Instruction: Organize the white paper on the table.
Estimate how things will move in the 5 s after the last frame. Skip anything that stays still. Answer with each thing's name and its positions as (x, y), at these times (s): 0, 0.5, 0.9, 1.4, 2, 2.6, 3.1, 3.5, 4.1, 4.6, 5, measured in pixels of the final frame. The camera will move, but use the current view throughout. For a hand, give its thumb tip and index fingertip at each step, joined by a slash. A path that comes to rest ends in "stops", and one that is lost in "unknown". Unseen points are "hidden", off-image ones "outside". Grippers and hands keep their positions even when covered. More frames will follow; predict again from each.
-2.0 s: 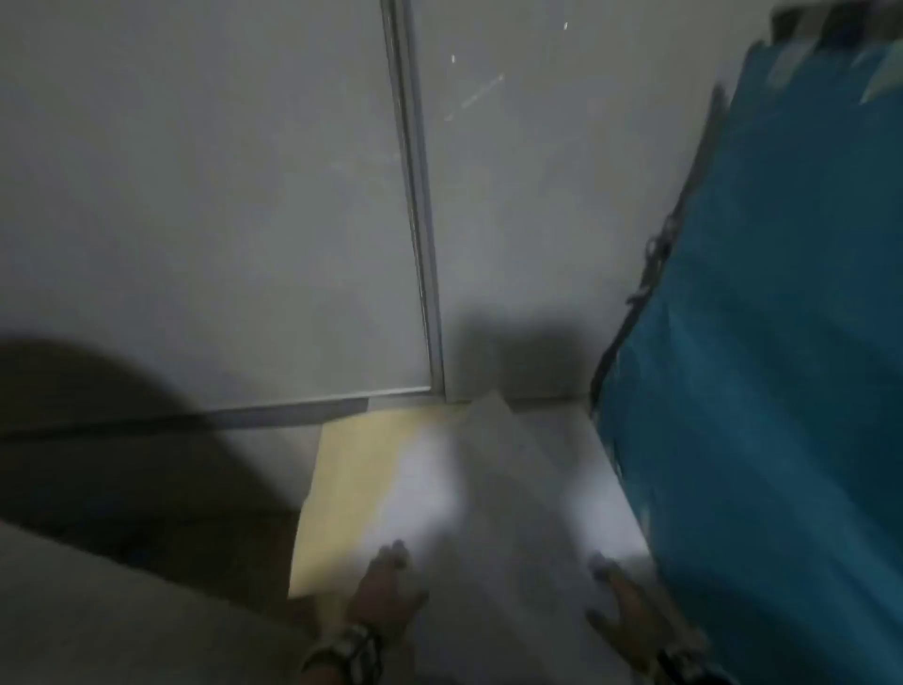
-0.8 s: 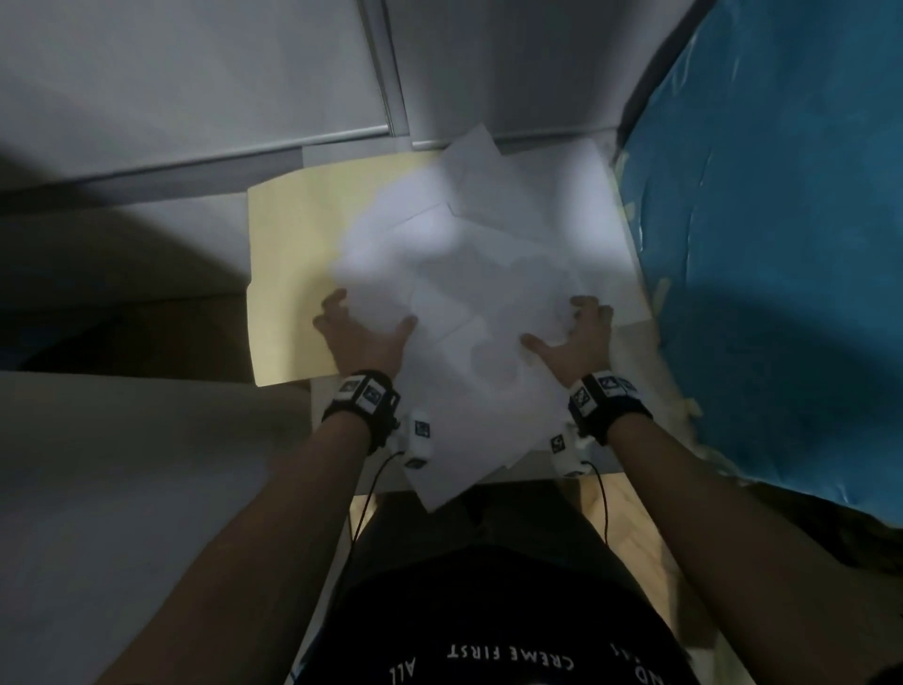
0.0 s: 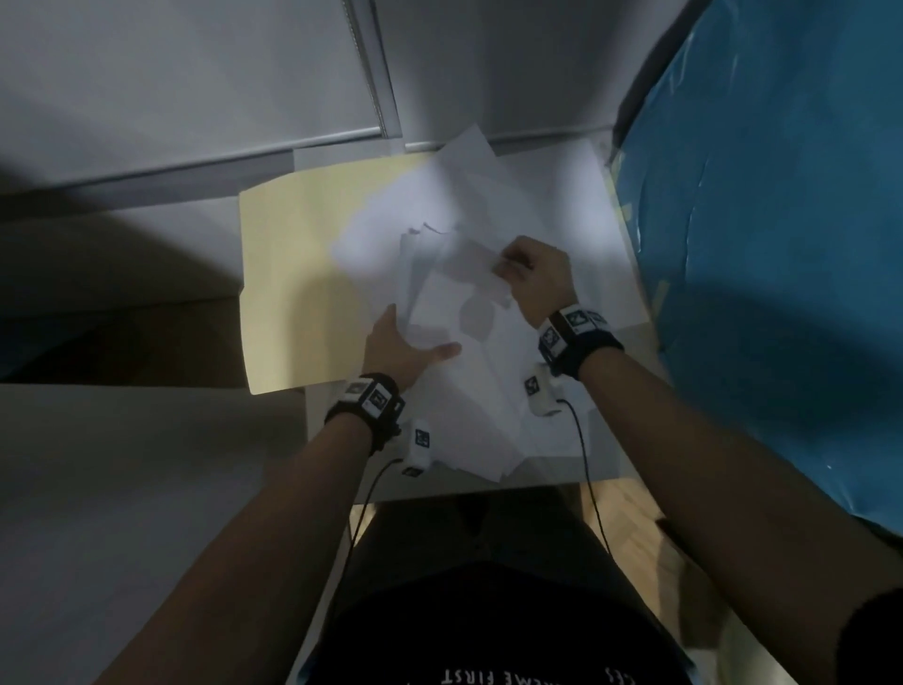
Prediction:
stack of white paper sheets: (466, 336) (471, 327) (475, 312) (463, 302) (500, 301) (524, 213) (517, 272) (512, 175) (482, 228) (519, 311) (506, 311)
left hand: (456, 338)/(419, 315) (434, 330)/(407, 317) (442, 304)/(395, 282) (417, 304)/(354, 287) (466, 304)/(441, 294) (486, 278)/(431, 253) (463, 278)/(428, 210) (443, 239)/(394, 211) (461, 264)/(422, 240) (408, 359)/(361, 349) (451, 339)/(419, 332)
right hand: (498, 266)/(501, 266) (491, 329)/(527, 299) (495, 314)/(544, 297) (539, 299)/(535, 289) (548, 307)/(553, 290) (552, 260)/(578, 230) (540, 280)/(540, 244) (508, 238)/(552, 186) (496, 261)/(517, 244) (575, 308)/(615, 293) (559, 320)/(571, 314)

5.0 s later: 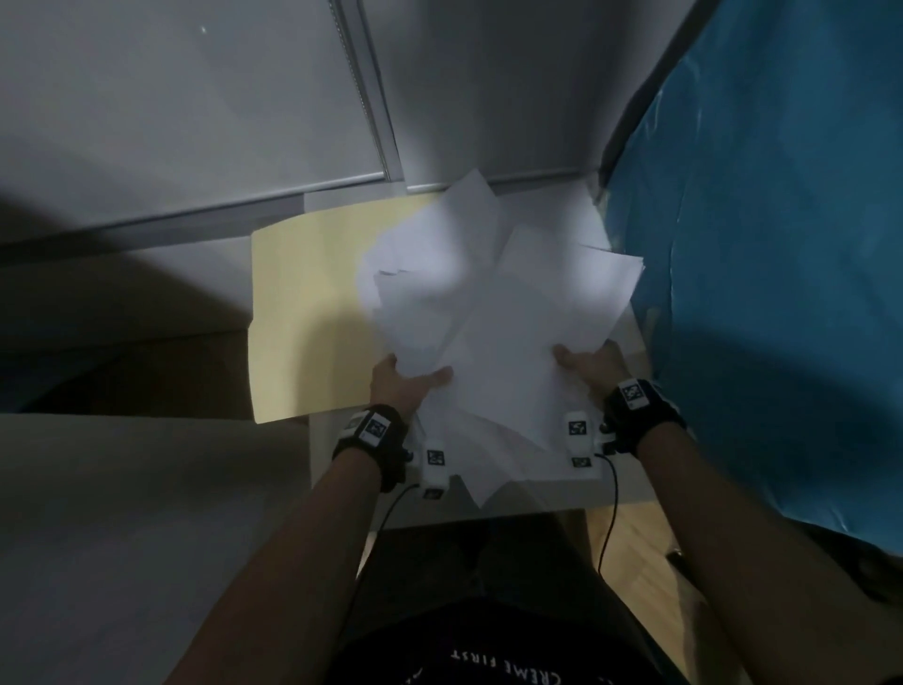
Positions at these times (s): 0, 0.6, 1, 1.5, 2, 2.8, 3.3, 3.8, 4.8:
stack of white paper sheets: (501, 339) (506, 337) (504, 331) (425, 256) (480, 333) (469, 270) (462, 274) (425, 297) (474, 349)
left hand: (450, 367)/(420, 361) (439, 344)/(423, 347) (442, 355)/(425, 353) (344, 256)/(312, 253) (443, 338)/(402, 309) (449, 311)/(396, 284) (451, 326)/(421, 321) (404, 330)/(383, 328) (416, 376)/(407, 382)
right hand: (553, 347)/(565, 342) (556, 348)/(569, 341) (556, 345)/(570, 338) (554, 329)/(565, 325) (587, 317)/(591, 299) (494, 314)/(526, 261) (485, 324)/(505, 299) (555, 305)/(581, 291) (508, 353)/(563, 343)

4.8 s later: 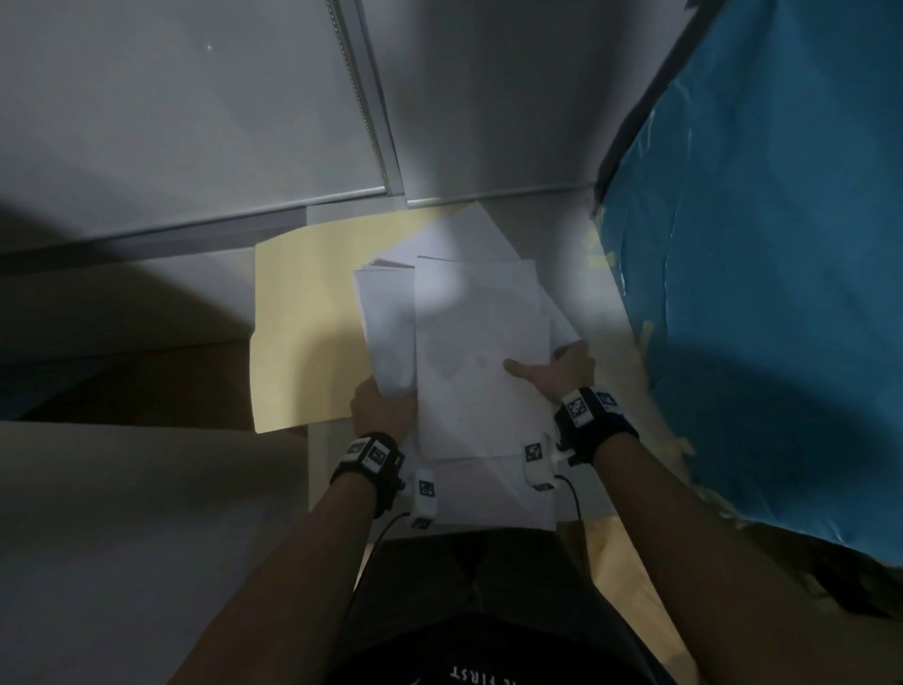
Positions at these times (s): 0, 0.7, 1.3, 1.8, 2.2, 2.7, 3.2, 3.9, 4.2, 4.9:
stack of white paper sheets: (473, 360) (466, 343) (465, 368) (453, 351) (467, 355) (475, 352) (455, 284) (450, 277) (467, 280) (483, 288)
left hand: (414, 386)/(405, 393) (424, 390)/(402, 379) (411, 357)/(406, 366) (418, 361)/(394, 352) (432, 360)/(382, 350) (449, 370)/(433, 357) (441, 337)/(419, 313) (431, 320)/(402, 300) (439, 323)/(405, 300) (446, 329)/(427, 314)
right hand: (506, 364)/(560, 354) (601, 276)/(611, 271) (501, 377)/(505, 342) (532, 335)/(551, 300) (519, 344)/(528, 354) (515, 368)/(528, 347) (505, 316)/(517, 292) (479, 311)/(498, 272) (493, 316)/(523, 272) (509, 326)/(520, 318)

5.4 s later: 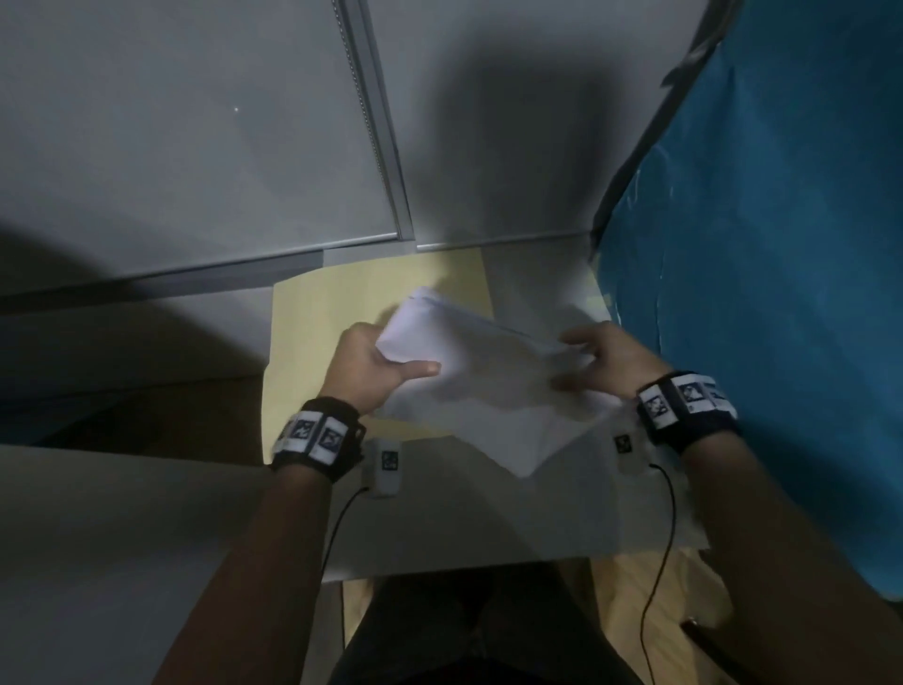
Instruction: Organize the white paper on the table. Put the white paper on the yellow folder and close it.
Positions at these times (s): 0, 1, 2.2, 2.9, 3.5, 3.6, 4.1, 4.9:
stack of white paper sheets: (494, 384) (479, 345) (481, 298) (489, 311) (518, 319) (523, 325) (528, 390) (516, 396)
yellow folder: (360, 332) (360, 332) (360, 332) (360, 332) (416, 398) (423, 393) (445, 411) (445, 411)
left hand: (440, 366)/(394, 372) (429, 367)/(394, 360) (457, 329)/(432, 312) (439, 387)/(415, 344) (400, 418)/(401, 354) (398, 431)/(391, 355) (431, 456)/(417, 384) (376, 434)/(314, 437)
right hand: (551, 380)/(551, 350) (534, 359)/(558, 346) (497, 313)/(514, 281) (513, 339)/(522, 339) (539, 350)/(550, 332) (546, 357)/(554, 335) (555, 406)/(571, 377) (549, 403)/(587, 395)

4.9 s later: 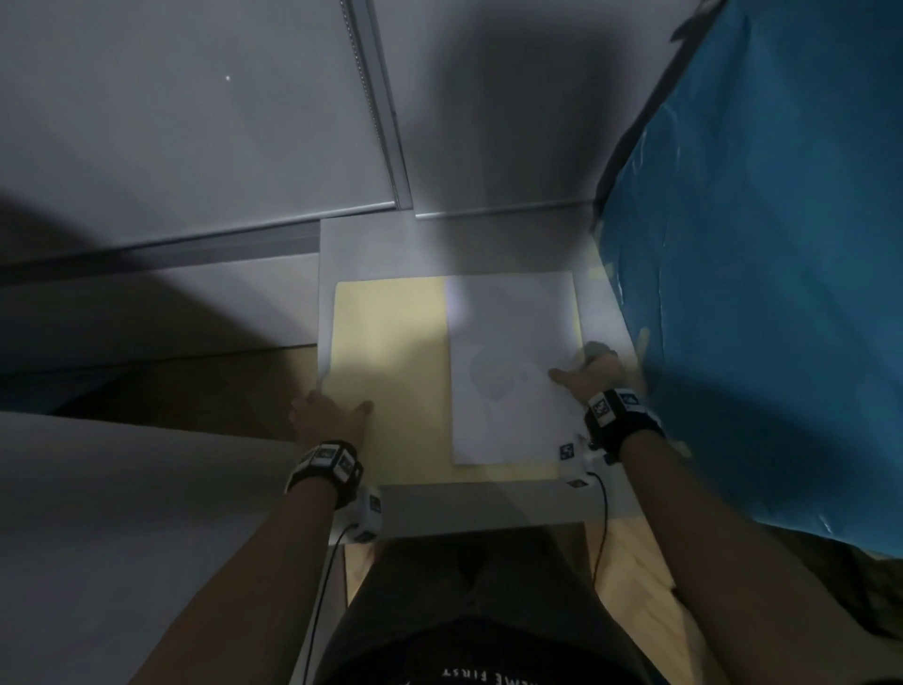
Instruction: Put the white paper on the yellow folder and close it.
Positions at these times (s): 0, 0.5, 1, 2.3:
yellow folder: (440, 381) (429, 372) (511, 361) (393, 318)
left hand: (376, 404)/(314, 407) (356, 330)/(372, 343) (476, 420)/(460, 379) (353, 359)/(348, 351)
right hand: (548, 373)/(586, 366) (567, 378)/(590, 368) (590, 326)/(577, 354) (440, 333)/(468, 307)

